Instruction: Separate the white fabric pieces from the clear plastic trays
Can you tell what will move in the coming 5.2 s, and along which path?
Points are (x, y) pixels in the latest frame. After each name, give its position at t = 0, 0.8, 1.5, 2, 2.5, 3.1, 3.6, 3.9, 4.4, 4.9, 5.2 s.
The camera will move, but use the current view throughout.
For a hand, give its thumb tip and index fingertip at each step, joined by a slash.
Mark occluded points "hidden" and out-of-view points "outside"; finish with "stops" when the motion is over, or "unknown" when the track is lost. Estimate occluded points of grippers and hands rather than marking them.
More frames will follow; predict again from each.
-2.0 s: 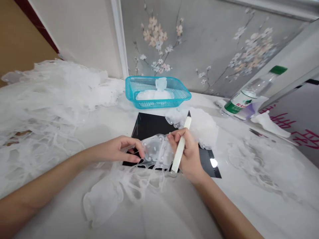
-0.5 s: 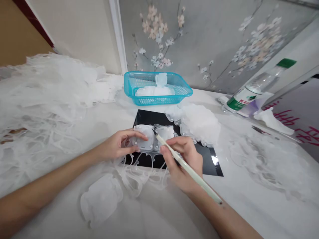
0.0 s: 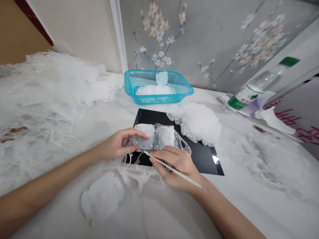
pale green craft knife: (174, 171) (167, 184) (184, 194) (176, 185) (170, 191) (171, 190) (177, 181) (200, 186) (163, 174) (164, 172) (199, 149)
translucent molded plastic sheet with webbing: (152, 147) (153, 147) (149, 145) (151, 146) (151, 147) (152, 147) (151, 148) (151, 147) (149, 151) (149, 153) (158, 151)
left hand: (142, 148)/(148, 139) (139, 150)/(150, 146) (133, 142)/(143, 137) (135, 149)/(146, 142) (136, 152)/(148, 147) (133, 148)/(145, 140) (135, 145)/(146, 132) (138, 141)/(143, 126) (147, 163)/(149, 138) (146, 156)/(146, 140) (143, 151)/(144, 137)
right hand: (155, 159)/(149, 160) (149, 162)/(146, 165) (158, 166)/(156, 174) (154, 163)/(149, 168) (153, 166)/(150, 173) (154, 165)/(151, 171) (156, 162)/(155, 168) (178, 148)/(170, 136) (149, 157)/(146, 150) (159, 151)/(153, 147) (187, 126)/(182, 128)

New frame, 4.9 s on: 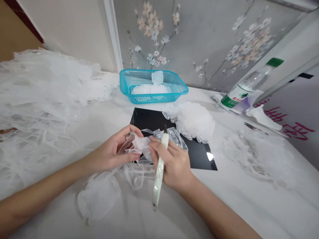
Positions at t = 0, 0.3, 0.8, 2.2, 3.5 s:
pale green craft knife: (160, 169) (193, 146) (177, 154) (177, 168) (184, 155)
translucent molded plastic sheet with webbing: (145, 151) (153, 149) (151, 150) (148, 159) (149, 161)
right hand: (154, 149)/(149, 146) (182, 124)/(177, 126) (166, 138)/(165, 138) (155, 147)/(152, 135) (171, 132)/(168, 141)

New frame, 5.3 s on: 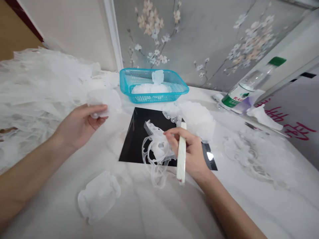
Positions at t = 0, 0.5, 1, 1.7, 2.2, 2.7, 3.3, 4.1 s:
pale green craft knife: (182, 152) (177, 168) (167, 164) (219, 133) (163, 150) (173, 153) (182, 155) (182, 171)
translucent molded plastic sheet with webbing: (159, 150) (151, 159) (145, 163) (154, 145) (140, 144) (152, 148) (154, 147) (154, 142)
white translucent rectangular piece: hidden (130, 129) (142, 148) hidden hidden hidden hidden hidden
right hand: (167, 138)/(164, 141) (159, 149)/(160, 136) (158, 143)/(156, 140) (210, 116)/(216, 130) (154, 143)/(153, 141) (163, 138)/(158, 137) (175, 132)/(171, 122) (152, 156)/(143, 155)

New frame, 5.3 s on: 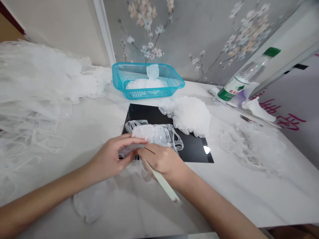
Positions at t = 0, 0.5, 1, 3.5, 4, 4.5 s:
pale green craft knife: (162, 181) (172, 176) (170, 177) (212, 127) (229, 124) (175, 152)
translucent molded plastic sheet with webbing: (152, 138) (149, 139) (150, 138) (152, 144) (134, 148) (114, 152)
white translucent rectangular piece: (144, 134) (139, 131) (139, 130) (192, 110) hidden hidden
left hand: (136, 150)/(147, 143) (135, 147)/(143, 139) (136, 147)/(143, 137) (133, 140)/(138, 138) unknown
right hand: (143, 157)/(141, 159) (144, 159)/(141, 155) (145, 157)/(143, 156) (201, 111)/(196, 114) (233, 108)/(227, 108) (167, 130)/(168, 123)

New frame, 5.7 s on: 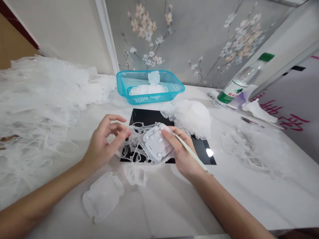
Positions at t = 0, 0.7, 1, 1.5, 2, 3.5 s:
pale green craft knife: (188, 150) (187, 167) (186, 169) (176, 170) (208, 152) (175, 183)
translucent molded plastic sheet with webbing: (150, 146) (152, 164) (154, 163) (152, 168) (149, 153) (145, 146)
left hand: (129, 131)/(127, 123) (147, 159)/(146, 131) (148, 159)/(153, 148) (149, 176)/(158, 163) (148, 159)/(153, 150) (143, 154)/(151, 144)
right hand: (165, 131)/(162, 133) (160, 135)/(158, 144) (160, 136)/(156, 142) (160, 138)/(153, 141) (192, 125)/(183, 123) (147, 162)/(145, 160)

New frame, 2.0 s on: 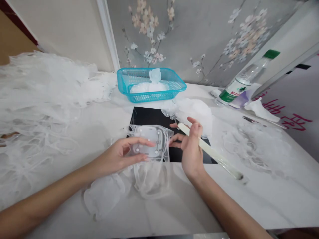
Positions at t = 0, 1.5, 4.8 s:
pale green craft knife: (209, 151) (176, 181) (165, 177)
translucent molded plastic sheet with webbing: (150, 151) (145, 144) (133, 144)
left hand: (149, 157)/(154, 149) (144, 152)/(151, 142) unknown
right hand: (194, 124)/(184, 122) (148, 160)/(146, 159) (145, 159)/(148, 159)

